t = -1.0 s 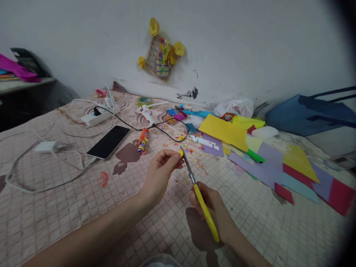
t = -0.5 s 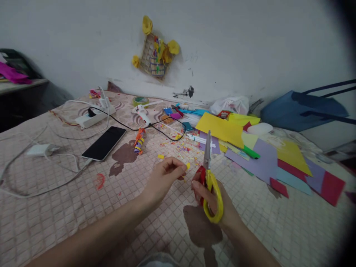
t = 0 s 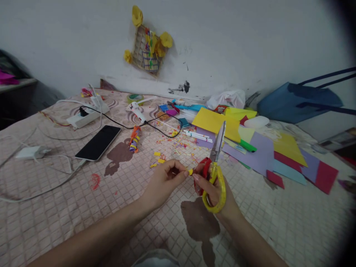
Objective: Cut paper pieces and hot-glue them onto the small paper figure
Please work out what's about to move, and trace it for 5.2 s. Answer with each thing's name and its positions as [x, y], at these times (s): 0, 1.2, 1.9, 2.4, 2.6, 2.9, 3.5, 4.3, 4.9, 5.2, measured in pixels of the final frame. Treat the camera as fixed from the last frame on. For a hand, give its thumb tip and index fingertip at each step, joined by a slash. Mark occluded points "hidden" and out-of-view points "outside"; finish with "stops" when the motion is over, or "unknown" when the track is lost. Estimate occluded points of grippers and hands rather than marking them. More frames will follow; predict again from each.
scissors with yellow and red handles: [214, 168] [189, 183] [188, 182] [188, 182] [188, 182] [189, 181] [211, 168] [204, 170] [198, 176] [191, 182]
small yellow paper piece: [191, 171] [171, 149] [170, 149] [170, 149] [171, 149] [171, 149] [190, 181] [187, 184] [178, 160] [172, 154]
left hand: [190, 173]/[187, 176] [174, 153]/[172, 157] [173, 153]/[171, 157] [172, 153]/[171, 157] [172, 153]/[171, 156] [173, 153]/[170, 157] [193, 181]/[187, 184] [190, 184]/[186, 171] [181, 160]/[177, 165] [175, 154]/[171, 157]
right hand: [194, 175]/[195, 173] [180, 190]/[186, 198] [180, 189]/[187, 197] [180, 189]/[188, 197] [179, 190]/[187, 197] [181, 190]/[188, 197] [193, 176]/[196, 175] [188, 179]/[192, 177] [191, 179]/[189, 186] [183, 190]/[189, 198]

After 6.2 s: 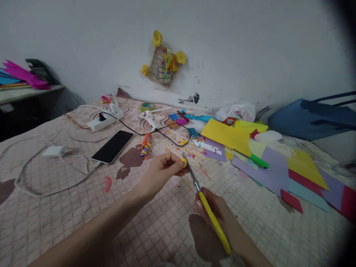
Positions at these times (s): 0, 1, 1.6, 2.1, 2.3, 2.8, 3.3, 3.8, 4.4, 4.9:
right hand: [193, 203]/[201, 211] [193, 203]/[200, 210] [199, 197]/[200, 207] [193, 201]/[197, 209] [192, 203]/[196, 211] [190, 202]/[195, 210] [189, 202]/[195, 210] [190, 202]/[193, 208] [190, 202]/[196, 210] [193, 198]/[198, 208]

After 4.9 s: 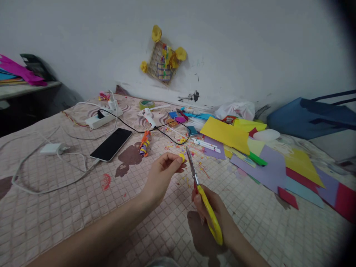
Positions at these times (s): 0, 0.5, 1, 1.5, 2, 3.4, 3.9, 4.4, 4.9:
scissors with yellow and red handles: [200, 188] [213, 179] [213, 179] [215, 179] [208, 187] [202, 192] stops
small yellow paper piece: [182, 157] [195, 183] [195, 188] [197, 185] [188, 165] [184, 160] stops
left hand: [183, 159]/[182, 163] [196, 182]/[195, 184] [198, 183]/[194, 181] [198, 186]/[193, 187] [186, 164]/[184, 167] [183, 160]/[182, 163] [184, 162]/[183, 164] [183, 160]/[182, 163] [182, 159]/[181, 162]
right hand: [191, 194]/[197, 205] [199, 189]/[203, 191] [198, 189]/[204, 190] [199, 187]/[204, 187] [202, 192]/[201, 198] [193, 199]/[199, 206] stops

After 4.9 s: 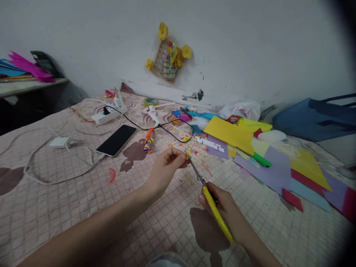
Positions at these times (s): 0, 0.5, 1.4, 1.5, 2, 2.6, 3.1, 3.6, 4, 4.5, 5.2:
scissors with yellow and red handles: [205, 188] [205, 189] [205, 189] [204, 189] [205, 189] [206, 189] [207, 190] [208, 191] [207, 192] [217, 184] [219, 179]
small yellow paper piece: [188, 154] [187, 155] [187, 156] [187, 155] [187, 155] [187, 155] [187, 155] [185, 158] [182, 160] [172, 159] [166, 163]
left hand: [187, 155]/[186, 158] [188, 156]/[186, 160] [187, 156]/[186, 160] [187, 157]/[186, 160] [187, 157]/[187, 160] [187, 155]/[185, 158] [187, 154]/[184, 157] [185, 158]/[182, 159] [184, 160]/[180, 161] [173, 158]/[170, 160] [164, 166]/[165, 167]
right hand: [197, 196]/[204, 202] [197, 197]/[204, 203] [197, 197]/[204, 204] [197, 197]/[204, 203] [198, 199]/[203, 204] [198, 198]/[204, 204] [200, 198]/[205, 203] [203, 201]/[208, 206] [202, 201]/[209, 207] [211, 189]/[217, 191] [223, 186]/[222, 176]

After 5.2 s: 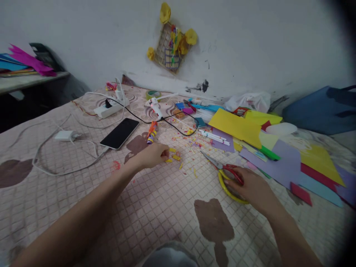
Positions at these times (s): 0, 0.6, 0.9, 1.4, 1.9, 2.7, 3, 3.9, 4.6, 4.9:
scissors with yellow and red handles: [224, 172] [224, 172] [228, 172] [228, 172] [226, 172] [230, 171] [229, 166] [209, 183] [208, 183] [206, 182]
small yellow paper piece: [170, 156] [178, 159] [184, 168] [188, 175] [188, 170] [193, 158] [193, 158] [190, 155] stops
left hand: [168, 159]/[168, 160] [179, 164]/[175, 165] [186, 170]/[183, 170] [185, 170]/[184, 171] [190, 172]/[185, 173] [194, 158]/[190, 160] [194, 158]/[190, 163] [192, 155]/[189, 158] stops
right hand: [227, 179]/[227, 169] [225, 171]/[223, 170] [195, 172]/[193, 171] [190, 171]/[192, 177] [220, 172]/[226, 174] [230, 176]/[236, 177] [224, 176]/[217, 172] [202, 189]/[205, 195] [201, 189]/[200, 195] [200, 189]/[200, 195]

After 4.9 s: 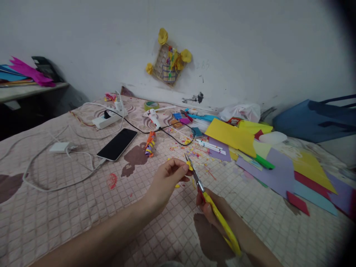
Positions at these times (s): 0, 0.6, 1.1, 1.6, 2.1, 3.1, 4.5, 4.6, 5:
scissors with yellow and red handles: [205, 195] [205, 195] [206, 195] [208, 196] [208, 196] [211, 197] [213, 199] stops
small yellow paper piece: [190, 165] [190, 166] [190, 166] [190, 166] [190, 167] [190, 169] [187, 173] stops
right hand: [200, 202]/[200, 208] [201, 200]/[200, 209] [200, 202]/[201, 210] [202, 204]/[205, 211] [204, 203]/[202, 208] [205, 207]/[210, 215] [212, 213]/[213, 217] stops

